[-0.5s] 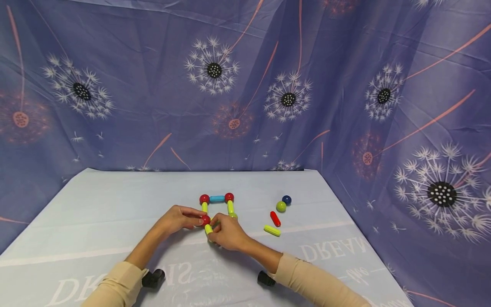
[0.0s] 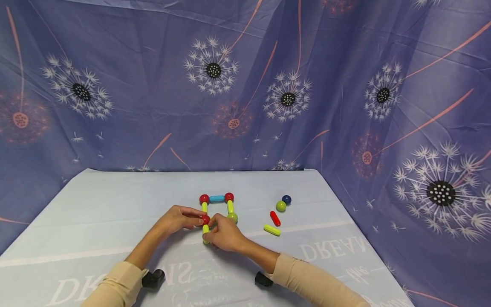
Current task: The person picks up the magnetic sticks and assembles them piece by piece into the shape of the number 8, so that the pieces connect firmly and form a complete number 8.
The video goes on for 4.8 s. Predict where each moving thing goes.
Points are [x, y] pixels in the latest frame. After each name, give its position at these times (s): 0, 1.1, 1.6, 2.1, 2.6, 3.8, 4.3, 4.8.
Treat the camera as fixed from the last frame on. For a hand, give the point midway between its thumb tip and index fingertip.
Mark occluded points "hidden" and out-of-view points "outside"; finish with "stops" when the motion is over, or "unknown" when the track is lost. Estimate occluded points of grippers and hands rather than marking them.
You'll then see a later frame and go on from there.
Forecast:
green magnetic ball: [282, 206] [282, 206] [282, 206] [282, 206] [281, 206] [280, 205] [270, 202] [248, 213]
right hand: [205, 235] [231, 216] [264, 202] [278, 201] [281, 205] [281, 207] [270, 205] [248, 217]

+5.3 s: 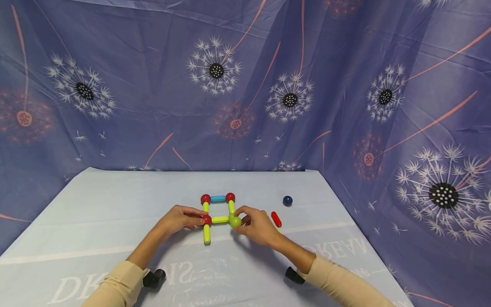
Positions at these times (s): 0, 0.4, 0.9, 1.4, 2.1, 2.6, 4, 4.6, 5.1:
green magnetic ball: [236, 222] [226, 231] [216, 244] [210, 250] stops
left hand: [205, 219] [205, 219] [205, 219] [205, 219] [205, 219] [205, 219] [208, 247] stops
right hand: [233, 226] [223, 235] [212, 249] [206, 256] [203, 254] [204, 253] [263, 225] [272, 231] [274, 235]

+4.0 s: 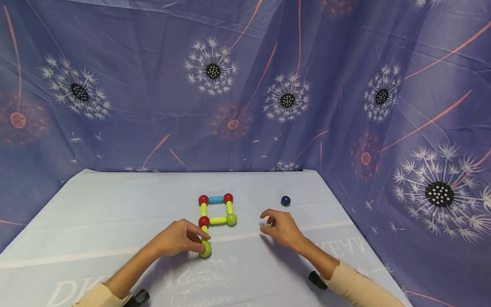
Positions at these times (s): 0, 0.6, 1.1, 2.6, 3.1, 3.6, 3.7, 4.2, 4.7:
yellow-green magnetic stick: hidden [272, 231] [271, 231] [230, 244] [221, 247] stops
right hand: [261, 226] [270, 232] [272, 235] [228, 248] [220, 251] [219, 252] [219, 251] [226, 237] [245, 210]

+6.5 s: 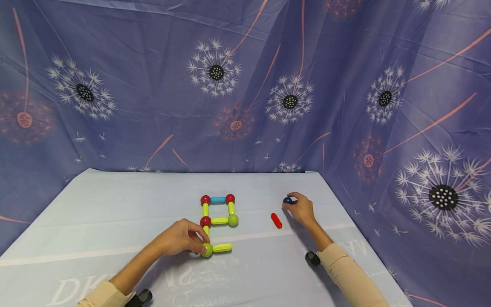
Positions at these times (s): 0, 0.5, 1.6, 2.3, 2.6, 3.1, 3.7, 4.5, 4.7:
dark blue magnetic ball: [288, 202] [287, 202] [274, 202] [254, 223] [250, 229] [242, 241] [239, 245] stops
right hand: [287, 201] [287, 203] [272, 202] [252, 226] [247, 234] [238, 245] [236, 249] stops

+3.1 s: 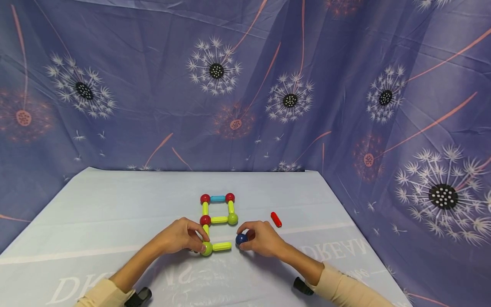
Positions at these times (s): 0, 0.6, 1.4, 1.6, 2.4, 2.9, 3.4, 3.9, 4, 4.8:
right hand: [238, 244] [235, 248] [235, 248] [235, 248] [245, 231] [265, 213] [277, 212] [278, 214] [277, 215] [274, 219]

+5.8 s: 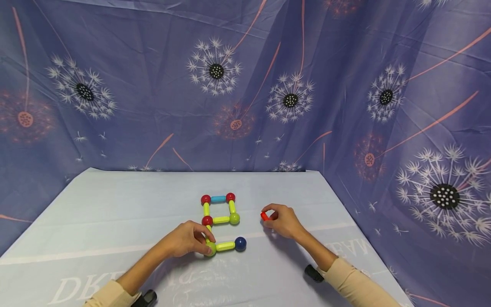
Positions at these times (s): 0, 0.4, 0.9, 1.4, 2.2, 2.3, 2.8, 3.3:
red magnetic stick: [266, 219] [260, 220] [247, 226] [242, 230] [239, 228] [239, 228] [237, 228] hidden
right hand: [264, 220] [257, 220] [245, 226] [241, 231] [237, 226] stops

